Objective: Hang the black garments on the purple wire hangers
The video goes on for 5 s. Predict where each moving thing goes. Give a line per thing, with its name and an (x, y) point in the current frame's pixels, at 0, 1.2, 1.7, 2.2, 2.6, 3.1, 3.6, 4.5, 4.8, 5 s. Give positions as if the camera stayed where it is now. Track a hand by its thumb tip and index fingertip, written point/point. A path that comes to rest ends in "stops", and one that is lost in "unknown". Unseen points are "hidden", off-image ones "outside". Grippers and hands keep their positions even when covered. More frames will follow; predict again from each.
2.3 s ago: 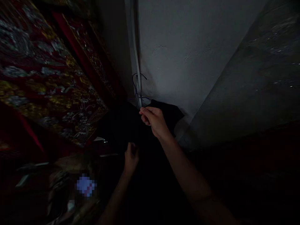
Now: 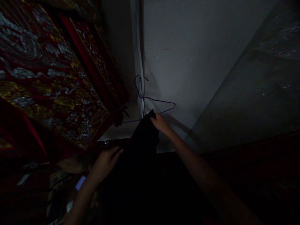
black garment: (136, 159) (149, 148) (151, 150) (150, 146) (140, 166) (140, 181) (150, 144) (139, 139) stops
purple wire hanger: (141, 103) (143, 102) (141, 102) (144, 98) (121, 127) (131, 141) (157, 95) (144, 100) stops
left hand: (122, 153)/(124, 151) (112, 113)/(115, 112) (122, 110)/(124, 105) (116, 110)/(116, 110) (125, 116)/(125, 117) (153, 131)/(158, 134) unknown
right hand: (150, 116)/(149, 119) (174, 114)/(173, 115) unknown

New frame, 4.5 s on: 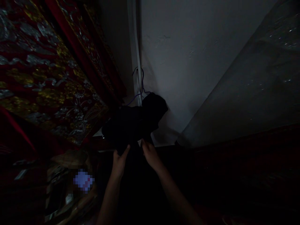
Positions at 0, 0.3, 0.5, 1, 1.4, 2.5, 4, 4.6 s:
black garment: (136, 134) (135, 134) (135, 134) (138, 134) (137, 135) (137, 133) (133, 161) (148, 146)
purple wire hanger: (140, 94) (140, 94) (140, 94) (140, 94) (140, 94) (140, 94) (140, 94) (148, 95)
left hand: (129, 145)/(126, 142) (127, 146)/(125, 144) (127, 145)/(125, 143) (140, 156)/(135, 149) (139, 148)/(140, 150) unknown
right hand: (143, 138)/(142, 149) (137, 144)/(139, 153) (139, 147)/(138, 155) (139, 149)/(141, 159) (143, 118)/(143, 125) (137, 142)/(138, 150) (154, 119)/(156, 125) (179, 110)/(186, 97)

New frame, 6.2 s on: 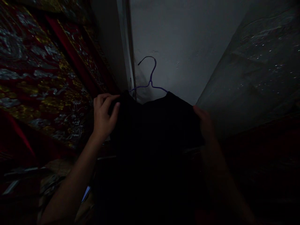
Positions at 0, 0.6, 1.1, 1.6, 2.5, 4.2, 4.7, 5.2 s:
black garment: (152, 147) (132, 173) (128, 141) (138, 143) (136, 138) (129, 136) (136, 146) (137, 167)
purple wire hanger: (150, 89) (111, 147) (127, 90) (133, 101) (130, 103) stops
left hand: (120, 104)/(120, 98) (113, 152)/(115, 155) (114, 133)/(115, 125) (135, 150)/(134, 150) (136, 157)/(139, 154) (95, 114)/(97, 115) (124, 143)/(124, 145) (136, 134)/(137, 134)

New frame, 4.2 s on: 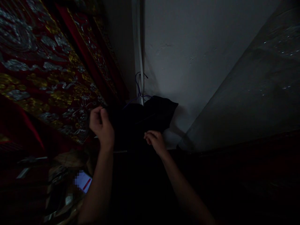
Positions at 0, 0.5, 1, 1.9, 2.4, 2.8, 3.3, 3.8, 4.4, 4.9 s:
black garment: (136, 134) (142, 144) (144, 167) (132, 158) (140, 156) (144, 150) (148, 150) (145, 148) (134, 166) (141, 168)
purple wire hanger: (141, 97) (141, 97) (141, 97) (141, 97) (144, 104) (141, 102) (140, 100) (141, 100) (117, 132) (132, 127)
left hand: (103, 110)/(105, 111) (130, 141)/(129, 143) (143, 133)/(144, 133) (108, 139)/(112, 139) (116, 118)/(119, 115) (113, 111)/(119, 108) (116, 107)/(120, 105) (113, 109)/(114, 106) (113, 117)/(113, 127) (134, 120)/(136, 120)
right hand: (146, 132)/(145, 138) (152, 142)/(151, 148) (140, 146)/(141, 138) (157, 117)/(160, 122) (154, 122)/(157, 127) (174, 111)/(175, 102) unknown

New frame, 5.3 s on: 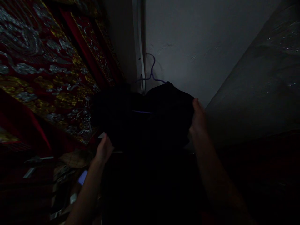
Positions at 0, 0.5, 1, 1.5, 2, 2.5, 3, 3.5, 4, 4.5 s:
black garment: (145, 137) (146, 142) (135, 139) (136, 138) (143, 135) (141, 137) (143, 143) (142, 138) (149, 167) (149, 159)
purple wire hanger: (151, 81) (144, 98) stops
left hand: (106, 131)/(116, 129) (121, 143)/(120, 140) unknown

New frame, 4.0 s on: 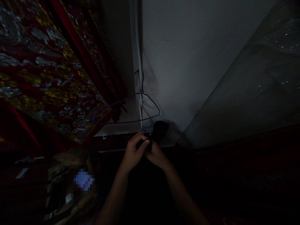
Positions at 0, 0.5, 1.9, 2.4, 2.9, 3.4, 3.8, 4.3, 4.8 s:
black garment: (145, 166) (146, 157) (153, 144) (156, 150) (153, 146) (161, 144) (168, 152) (135, 173) (133, 137)
purple wire hanger: (138, 102) (138, 102) (150, 98) (148, 101) (146, 100) (156, 87) (150, 101) (120, 140) (134, 86)
left hand: (146, 139)/(146, 141) (132, 156)/(134, 152) (123, 116)/(126, 114) (116, 110)/(117, 106) (123, 107)/(123, 107) (129, 95)/(130, 94) (143, 100)/(144, 99) (121, 149)/(125, 137) (116, 123)/(117, 115)
right hand: (141, 147)/(140, 139) (150, 112)/(146, 108) (181, 103)/(187, 94) (182, 114)/(185, 118) (186, 106)/(173, 108) (198, 111)/(198, 95) (192, 135)/(201, 132) (151, 133)/(147, 123) (167, 92)/(165, 96)

